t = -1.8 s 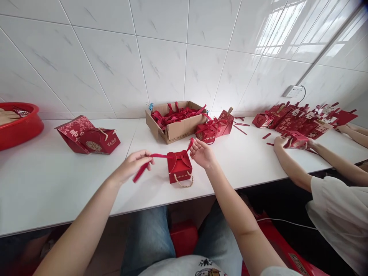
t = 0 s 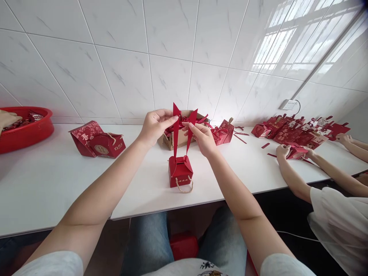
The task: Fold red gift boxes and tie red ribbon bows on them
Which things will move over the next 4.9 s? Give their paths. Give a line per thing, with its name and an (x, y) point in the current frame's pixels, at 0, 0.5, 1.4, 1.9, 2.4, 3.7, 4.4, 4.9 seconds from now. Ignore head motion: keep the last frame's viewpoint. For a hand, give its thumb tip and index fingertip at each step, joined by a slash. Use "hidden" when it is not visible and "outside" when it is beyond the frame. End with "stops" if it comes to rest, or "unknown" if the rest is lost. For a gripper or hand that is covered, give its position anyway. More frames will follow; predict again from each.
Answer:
small red gift box with rope handle: (181, 172) (181, 172) (181, 172) (181, 172) (181, 172) (181, 172) (180, 163) (178, 163)
red satin ribbon: (182, 138) (181, 134) (180, 129) (183, 135) (181, 136) (183, 158) stops
left hand: (181, 118)/(178, 117) (188, 120)/(185, 118) (184, 118)/(179, 105) (184, 132)/(181, 124) (185, 117)/(185, 125) (172, 156)/(174, 151) (176, 159)/(177, 159) (171, 160)/(170, 163)
right hand: (190, 124)/(182, 124) (179, 125)/(181, 134) (179, 121)/(177, 127) (184, 117)/(180, 121) (184, 127)/(183, 133) (200, 157)/(200, 150) (186, 162)/(183, 162) (190, 162)/(187, 163)

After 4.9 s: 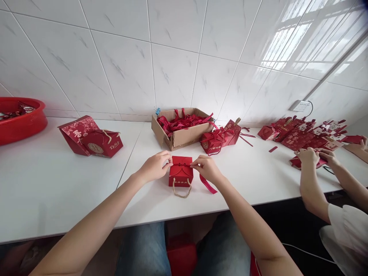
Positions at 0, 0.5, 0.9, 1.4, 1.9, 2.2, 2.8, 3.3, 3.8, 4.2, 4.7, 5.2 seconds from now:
left hand: (171, 163)/(171, 167) (174, 165)/(171, 167) (183, 158)/(180, 162) (194, 156)/(188, 153) (190, 153)/(189, 154) (184, 157)/(184, 155) (180, 162)/(179, 166) (183, 153)/(191, 149) (182, 153)/(179, 153) (183, 161)/(179, 159) (183, 164)/(180, 157) (184, 162)/(183, 154)
right hand: (192, 166)/(190, 167) (191, 163)/(193, 166) (198, 158)/(200, 172) (193, 160)/(187, 155) (187, 159)/(187, 160) (186, 160)/(187, 162) (187, 162)/(187, 163) (185, 166)/(183, 169) (182, 162)/(183, 169) (183, 162)/(188, 156) (182, 162)/(184, 164) (185, 161)/(184, 164)

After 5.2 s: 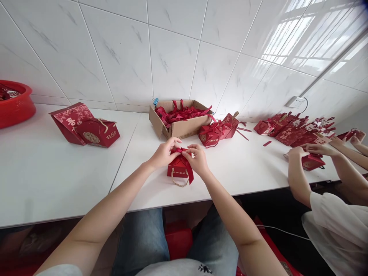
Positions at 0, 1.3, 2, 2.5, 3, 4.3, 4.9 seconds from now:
red satin ribbon: (181, 153) (182, 156) (182, 158) (178, 159) (173, 158) stops
left hand: (182, 152)/(181, 145) (178, 157)/(180, 159) (178, 157)/(179, 159) (174, 157)/(176, 158) (174, 155)/(175, 157) (169, 154)/(172, 156) (170, 154)/(173, 154)
right hand: (183, 152)/(182, 155) (190, 158)/(187, 151) (192, 155)/(191, 156) (187, 158)/(179, 159) (187, 163)/(174, 158) (189, 164)/(177, 158) (185, 166)/(173, 162)

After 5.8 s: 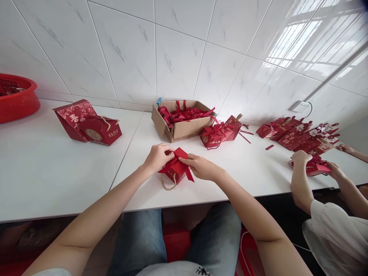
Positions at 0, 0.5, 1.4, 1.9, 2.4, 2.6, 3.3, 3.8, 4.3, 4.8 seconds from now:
red satin ribbon: (176, 158) (177, 158) (180, 157) (178, 158) (179, 160) (180, 160) (182, 161) (183, 160) (182, 157) (180, 158)
left hand: (172, 153)/(175, 153) (172, 153)/(174, 154) (178, 155)/(174, 157) (177, 153)/(172, 157) (178, 155)/(172, 158) (178, 156)/(171, 159) (176, 157)/(171, 157) (179, 156)/(173, 156) (177, 152)/(175, 152) (176, 154)/(175, 158)
right hand: (188, 165)/(177, 160) (191, 163)/(180, 157) (192, 149)/(190, 150) (180, 159)/(180, 158) (182, 159)/(183, 162) (183, 160)/(184, 163) (192, 164)/(188, 155) (196, 163)/(197, 161) (186, 157)/(191, 154) (186, 159)/(182, 159)

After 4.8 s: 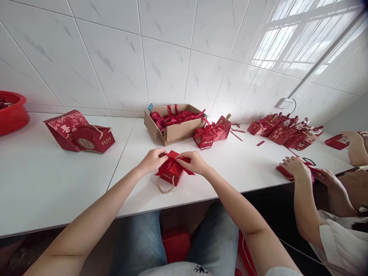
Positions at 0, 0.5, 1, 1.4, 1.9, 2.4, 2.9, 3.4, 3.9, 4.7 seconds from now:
left hand: (168, 157)/(168, 161) (166, 156)/(164, 160) (166, 157)/(166, 159) (166, 158)/(166, 157) (169, 160)/(170, 159) (183, 158)/(178, 159) (176, 157)/(176, 157) (175, 159)/(175, 158) (177, 157)/(177, 159) (180, 162)/(177, 162)
right hand: (178, 161)/(175, 161) (179, 163)/(173, 163) (183, 162)/(177, 158) (186, 153)/(185, 149) (192, 154)/(193, 152) (183, 174)/(183, 174) (169, 182)/(165, 173) (174, 177)/(170, 169) (178, 177)/(174, 178) (180, 179)/(176, 181)

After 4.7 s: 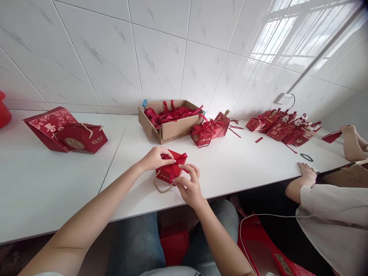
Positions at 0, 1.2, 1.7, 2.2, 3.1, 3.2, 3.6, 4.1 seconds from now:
red satin ribbon: (176, 162) (178, 161) (177, 160) (176, 158) (170, 158) stops
left hand: (177, 162)/(174, 162) (178, 160)/(173, 160) (176, 159)/(173, 160) (175, 157)/(173, 158) (165, 153)/(167, 146) (166, 153)/(168, 145) (165, 152)/(170, 147) (164, 151)/(166, 146)
right hand: (177, 180)/(172, 182) (187, 179)/(183, 173) (185, 167)/(185, 161) (182, 168)/(182, 161) (177, 156)/(170, 159) stops

